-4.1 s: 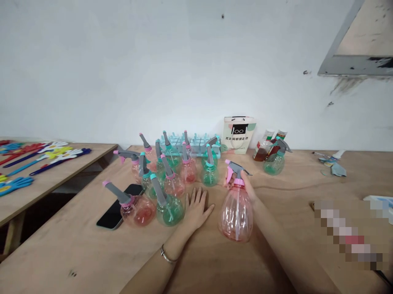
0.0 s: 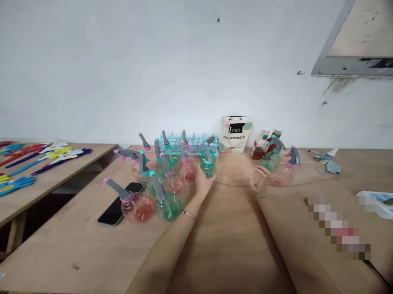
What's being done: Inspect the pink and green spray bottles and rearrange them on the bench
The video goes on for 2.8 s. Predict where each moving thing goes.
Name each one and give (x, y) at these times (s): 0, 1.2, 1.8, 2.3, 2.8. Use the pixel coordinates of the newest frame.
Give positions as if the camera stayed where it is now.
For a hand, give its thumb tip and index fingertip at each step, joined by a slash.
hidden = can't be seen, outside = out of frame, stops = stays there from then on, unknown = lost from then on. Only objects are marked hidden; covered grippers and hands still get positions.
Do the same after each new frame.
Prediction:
light green spray bottle: (208, 164) (235, 204) (217, 217) stops
right hand: (250, 176)/(254, 169) (229, 167)/(208, 171) (217, 182)/(203, 185) (214, 181)/(205, 189) (213, 183)/(205, 189)

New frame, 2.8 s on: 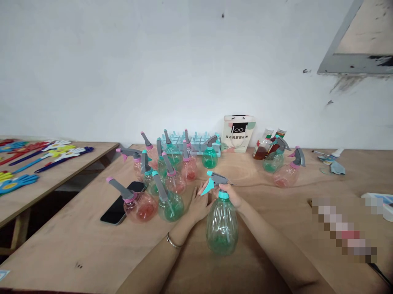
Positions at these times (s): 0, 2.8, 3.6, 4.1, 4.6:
light green spray bottle: (222, 219) (303, 191) stops
dark green spray bottle: (210, 155) (213, 157) (223, 188) (233, 196) (245, 204)
light green spray bottle: (170, 203) (170, 203) (170, 203) (186, 194) (196, 188)
left hand: (214, 200)/(211, 186) (219, 167)/(204, 158) (206, 223)/(197, 205) (194, 202)/(177, 190) (203, 197)/(189, 183)
right hand: (217, 184)/(208, 190) (273, 199)/(273, 191) (221, 178)/(226, 163) (234, 166)/(229, 164) (241, 165)/(231, 168)

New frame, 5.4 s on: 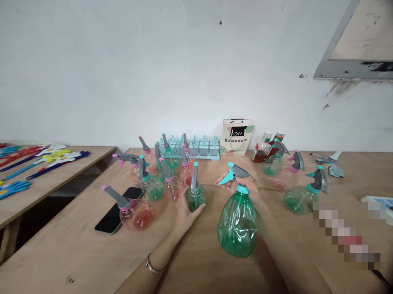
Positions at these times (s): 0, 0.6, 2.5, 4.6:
dark green spray bottle: (238, 218) (231, 215) (320, 224) (320, 224)
light green spray bottle: (196, 194) (195, 194) (202, 199) (236, 231)
left hand: (202, 203)/(189, 188) (202, 203)/(189, 187) (205, 213)/(194, 190) (180, 190)/(160, 180)

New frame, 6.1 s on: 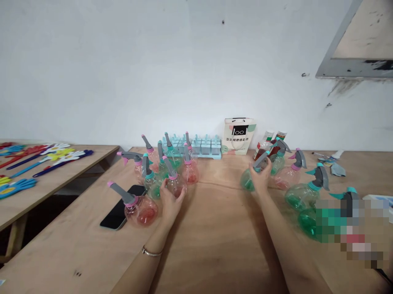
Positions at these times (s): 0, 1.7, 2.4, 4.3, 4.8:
light green spray bottle: (254, 175) (256, 158) stops
pink spray bottle: (175, 183) (216, 208) (230, 206) (231, 211) (264, 172)
left hand: (184, 187)/(166, 178) (220, 234)/(212, 198) (205, 208)/(200, 193) (203, 201)/(196, 188) (197, 178)/(178, 167)
right hand: (249, 164)/(265, 157) (209, 206)/(203, 192) (224, 178)/(219, 180) (221, 185)/(218, 185) (261, 162)/(264, 158)

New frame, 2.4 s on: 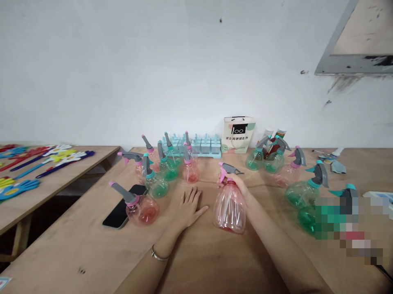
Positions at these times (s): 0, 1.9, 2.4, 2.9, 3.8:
pink spray bottle: (230, 203) (230, 208) (264, 170) (268, 167) (269, 169)
pink spray bottle: (191, 168) (191, 168) (189, 168) (197, 173) (219, 193)
left hand: (205, 207)/(201, 192) (204, 200)/(197, 187) (197, 177)/(178, 166) (204, 184)/(190, 172) unknown
right hand: (223, 176)/(218, 179) (221, 183)/(218, 184) (260, 160)/(263, 156) (258, 168)/(272, 161) (215, 191)/(218, 169)

